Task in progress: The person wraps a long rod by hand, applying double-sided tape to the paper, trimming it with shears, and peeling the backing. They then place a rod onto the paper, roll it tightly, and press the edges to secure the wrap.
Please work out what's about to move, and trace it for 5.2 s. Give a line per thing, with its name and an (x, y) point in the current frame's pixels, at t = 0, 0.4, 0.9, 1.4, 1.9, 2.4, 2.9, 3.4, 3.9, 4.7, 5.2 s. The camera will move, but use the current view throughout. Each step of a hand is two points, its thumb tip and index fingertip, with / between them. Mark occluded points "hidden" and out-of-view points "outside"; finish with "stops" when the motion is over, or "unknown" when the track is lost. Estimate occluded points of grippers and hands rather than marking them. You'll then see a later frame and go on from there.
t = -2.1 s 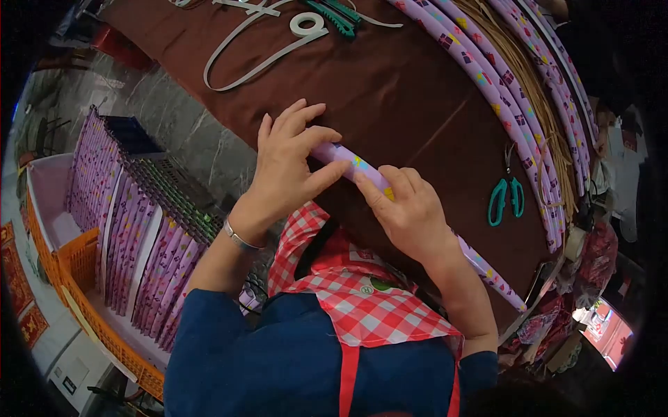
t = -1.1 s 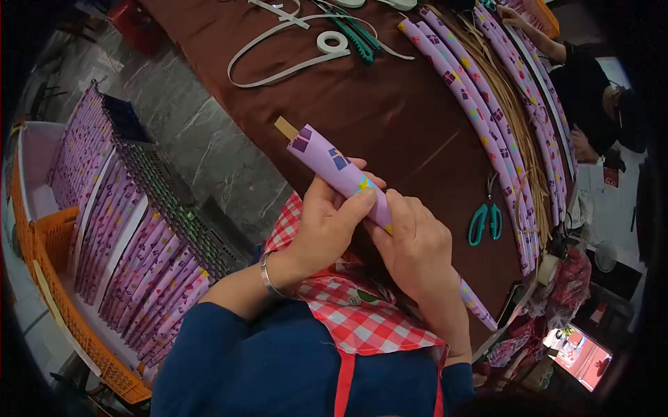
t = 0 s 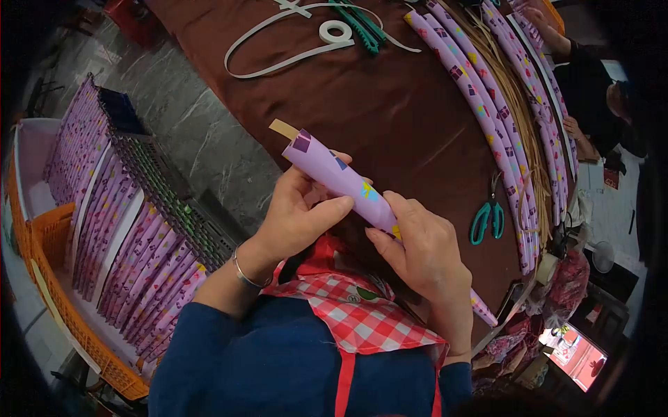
rod wrapped in purple patterned paper: (411, 238) (407, 235) (400, 230) (398, 230) (404, 228) (400, 224) (405, 228) (405, 230) (403, 227) (429, 253) (434, 253)
left hand: (345, 202)/(346, 155) (344, 196)/(333, 147) (339, 196)/(324, 149) (339, 187)/(322, 146) (338, 196)/(336, 144) (313, 166)/(325, 144) (324, 160)/(331, 150) (339, 187)/(360, 178) (336, 183)/(353, 174) (405, 246)/(433, 240) (331, 164)/(349, 146)
right hand: (373, 234)/(386, 192) (366, 231)/(383, 190) (360, 227)/(375, 188) (358, 221)/(372, 185) (368, 225)/(378, 184) (361, 221)/(357, 180) (369, 219)/(372, 177) (374, 221)/(384, 187) (401, 248)/(417, 223) (421, 267)/(444, 253) (439, 276)/(460, 271)

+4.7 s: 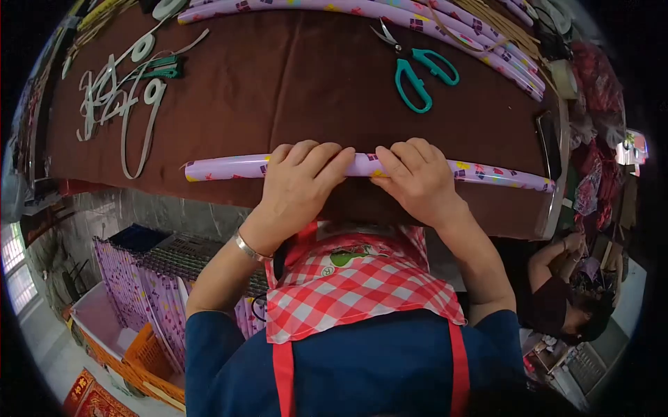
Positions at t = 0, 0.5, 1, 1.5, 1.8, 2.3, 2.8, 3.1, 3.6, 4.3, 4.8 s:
rod wrapped in purple patterned paper: (367, 165) (378, 159) (368, 160) (366, 160) (366, 163) (359, 164) (363, 163) (363, 163) (341, 159) (323, 161) (299, 161)
left hand: (334, 178)/(349, 151) (220, 171)/(211, 152) (289, 177)/(289, 145) (371, 176)/(385, 149) (306, 174)/(305, 147) (294, 179)/(295, 163) (338, 178)/(350, 165) (339, 175)/(352, 163) (313, 174)/(323, 151) (290, 171)/(295, 147) (264, 173)/(258, 163)
right hand: (383, 182)/(380, 153) (415, 175)/(425, 154) (421, 174)/(427, 152) (421, 174)/(427, 153) (417, 176)/(422, 155) (414, 175)/(420, 156) (414, 177)/(420, 158) (413, 177)/(418, 155) (418, 179)/(427, 154) (430, 181)/(439, 154) (430, 178)/(440, 155)

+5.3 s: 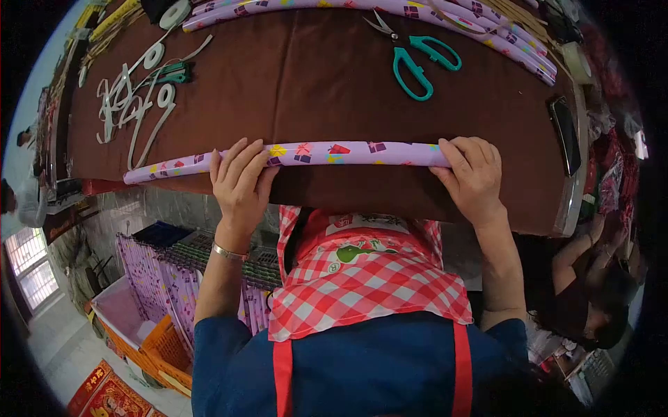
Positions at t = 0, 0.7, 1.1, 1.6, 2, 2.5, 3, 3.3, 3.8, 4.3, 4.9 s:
rod wrapped in purple patterned paper: (300, 153) (307, 153) (309, 151) (310, 152) (308, 152) (295, 154) (300, 153) (297, 153) (275, 156) stops
left hand: (271, 167)/(266, 150) (372, 166)/(383, 149) (372, 164)/(379, 156) (387, 166)/(401, 154) (381, 169)/(401, 158) (363, 168)/(379, 139) (378, 165)/(391, 151) (415, 171)/(430, 148) (439, 187)/(459, 155) (340, 177)/(341, 144) (324, 167)/(331, 152)
right hand: (436, 168)/(441, 142) (436, 169)/(443, 143) (435, 168)/(443, 142) (436, 170)/(442, 142) (434, 170)/(441, 142) (444, 168)/(455, 139) (446, 169)/(469, 140) (448, 167)/(467, 144) (451, 158)/(462, 138) (442, 167)/(462, 142) (443, 168)/(462, 142)

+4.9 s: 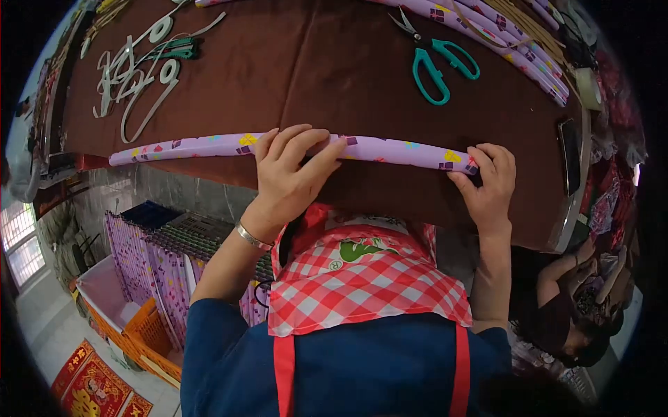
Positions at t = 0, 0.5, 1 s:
left hand: (330, 161)/(340, 146) (349, 160)/(359, 133) (268, 155)/(253, 128)
right hand: (449, 174)/(471, 151) (393, 163)/(391, 135) unknown

